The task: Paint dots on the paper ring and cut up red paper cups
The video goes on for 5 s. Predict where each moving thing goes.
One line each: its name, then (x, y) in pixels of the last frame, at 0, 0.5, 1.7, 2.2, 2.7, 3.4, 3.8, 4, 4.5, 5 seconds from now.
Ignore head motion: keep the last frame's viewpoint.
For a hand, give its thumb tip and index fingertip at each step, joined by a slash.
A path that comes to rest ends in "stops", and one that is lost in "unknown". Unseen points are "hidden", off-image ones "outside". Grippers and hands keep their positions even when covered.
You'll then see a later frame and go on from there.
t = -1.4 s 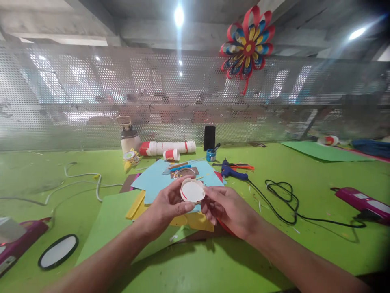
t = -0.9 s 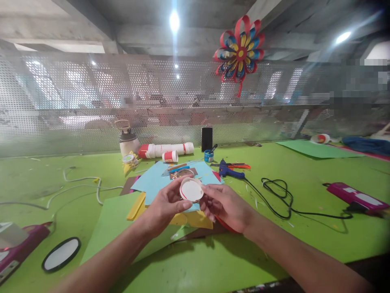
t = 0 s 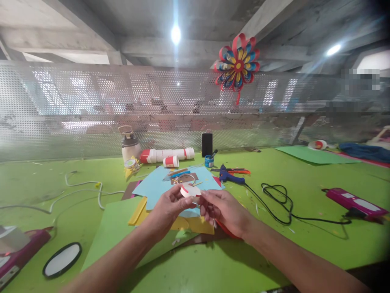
white paper cup base ring: (190, 191) (176, 179) (144, 149) (155, 150) (165, 169) (184, 187) (197, 192) (199, 191) (195, 195) (180, 185)
left hand: (195, 197)/(196, 189) (182, 179)/(184, 179) (149, 152)/(144, 147) (158, 151)/(154, 147) (172, 168)/(172, 167) (191, 196)/(189, 181) (202, 200)/(201, 185) (202, 200)/(198, 182) (199, 206)/(195, 186) (186, 191)/(183, 177)
right hand: (201, 191)/(200, 205) (193, 208)/(191, 212) unknown

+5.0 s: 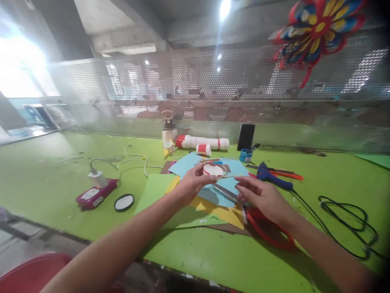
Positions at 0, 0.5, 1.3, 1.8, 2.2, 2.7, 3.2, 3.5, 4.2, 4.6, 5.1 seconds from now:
white paper cup base ring: (214, 171) (141, 165) (170, 167) (228, 185) (215, 181) (169, 181) (137, 181) stops
red paper cup: (204, 150) (204, 150) (204, 150) (204, 150) (204, 150) (204, 150) (204, 150) (204, 150) (207, 146) (210, 144) (233, 178)
left hand: (218, 178)/(216, 165) (150, 170)/(147, 160) (174, 171)/(169, 159) (223, 174)/(232, 190) (211, 176)/(211, 174) (137, 180)/(136, 173) (140, 176)/(141, 170) (156, 158)/(155, 153) unknown
right hand: (236, 187)/(231, 180) (242, 179)/(240, 179) (249, 176)/(247, 174) (235, 192)/(228, 177) (235, 193)/(228, 184) (231, 198)/(226, 197) (236, 195)/(230, 196) (237, 192)/(232, 192) (238, 192)/(233, 195) (241, 186)/(237, 189) (245, 172)/(240, 164)

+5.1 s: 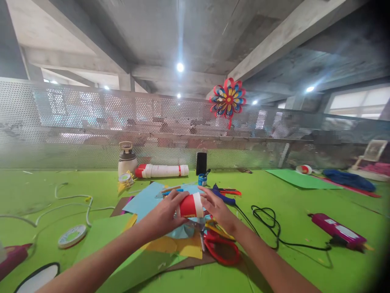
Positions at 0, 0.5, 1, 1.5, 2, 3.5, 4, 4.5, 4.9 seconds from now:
red paper cup: (190, 206) (193, 201) (189, 203) (193, 203) (185, 209) (197, 169) outside outside outside
left hand: (186, 219)/(191, 195) (193, 205)/(194, 201) (187, 207)/(191, 201) (189, 215)/(195, 206) (188, 210)/(192, 201) (179, 201)/(178, 198) (185, 220)/(190, 208) (187, 228)/(195, 216) (187, 230)/(195, 217)
right hand: (199, 198)/(196, 190) (206, 193)/(199, 189) (191, 215)/(190, 211) (186, 226)/(186, 207) (184, 228)/(187, 210) (205, 168)/(206, 170) outside outside (228, 1)/(238, 7)

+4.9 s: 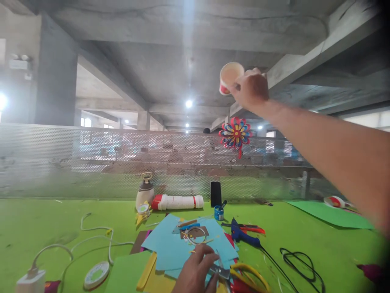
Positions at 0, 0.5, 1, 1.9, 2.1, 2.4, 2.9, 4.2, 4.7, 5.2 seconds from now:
red paper cup: (230, 78) (225, 79) (228, 78) (224, 129) (213, 205) (200, 230) (189, 234) (182, 227) (182, 229) (187, 232)
scissors with red and yellow handles: (235, 278) (235, 278) (235, 278) (235, 278) (235, 278) (235, 278) (233, 276) hidden (236, 277) (233, 267)
left hand: (212, 274)/(221, 257) (215, 284)/(225, 267) (215, 288)/(228, 271) (216, 271)/(218, 263) (199, 238)/(200, 231) (198, 232)/(203, 228) (185, 226)/(188, 222) (183, 225)/(183, 222) (184, 222)/(184, 222) (183, 227)/(186, 222)
right hand: (232, 83)/(239, 84) (225, 84)/(230, 81) (224, 84)/(228, 90) (233, 135)/(234, 146) (224, 211)/(232, 226) (211, 247)/(211, 262) (225, 266)/(219, 260) unknown

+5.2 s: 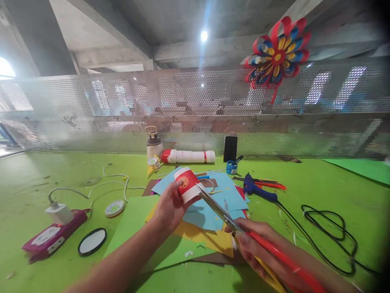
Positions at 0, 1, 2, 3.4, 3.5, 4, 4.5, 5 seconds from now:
scissors with red and yellow handles: (238, 229) (238, 235) (239, 237) (234, 234) (234, 234) (240, 237) stops
left hand: (183, 181)/(188, 177) (185, 185)/(192, 171) (184, 188)/(189, 174) (191, 184)/(194, 175) (191, 185)/(194, 174) (186, 186)/(190, 169) (191, 188)/(194, 170) (196, 190)/(197, 173)
right hand: (238, 235)/(234, 245) (227, 253)/(223, 228) (228, 250)/(224, 241) (230, 242)/(230, 218) (230, 244)/(229, 218) (228, 245)/(222, 240) (225, 248)/(222, 237) (231, 248)/(223, 244)

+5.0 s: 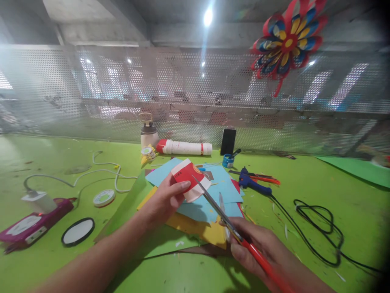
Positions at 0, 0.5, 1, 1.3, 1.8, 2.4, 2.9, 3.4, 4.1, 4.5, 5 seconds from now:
red paper cup: (190, 180) (191, 182) (192, 182) (192, 182) (193, 182) (196, 186) (197, 186) (199, 190) (193, 175) (192, 177) (189, 174)
scissors with red and yellow handles: (235, 234) (236, 232) (236, 233) (236, 234) (237, 234) (236, 235) (235, 235) (241, 232) (248, 215) (250, 218) (242, 226)
left hand: (193, 181)/(194, 165) (193, 183)/(197, 171) (193, 184)/(194, 170) (195, 184)/(197, 170) (195, 185)/(199, 171) (197, 189)/(197, 173) (196, 187)/(193, 165) (190, 180)/(193, 176) (190, 174)/(190, 163) (196, 188)/(191, 169) (195, 182)/(188, 167)
right hand: (228, 242)/(218, 237) (231, 241)/(215, 232) (231, 242)/(217, 235) (232, 243)/(217, 236) (229, 246)/(218, 242) (235, 245)/(219, 241) (231, 244)/(220, 242) (230, 249)/(226, 228) (239, 226)/(239, 208) (238, 227)/(237, 210) (229, 240)/(234, 235)

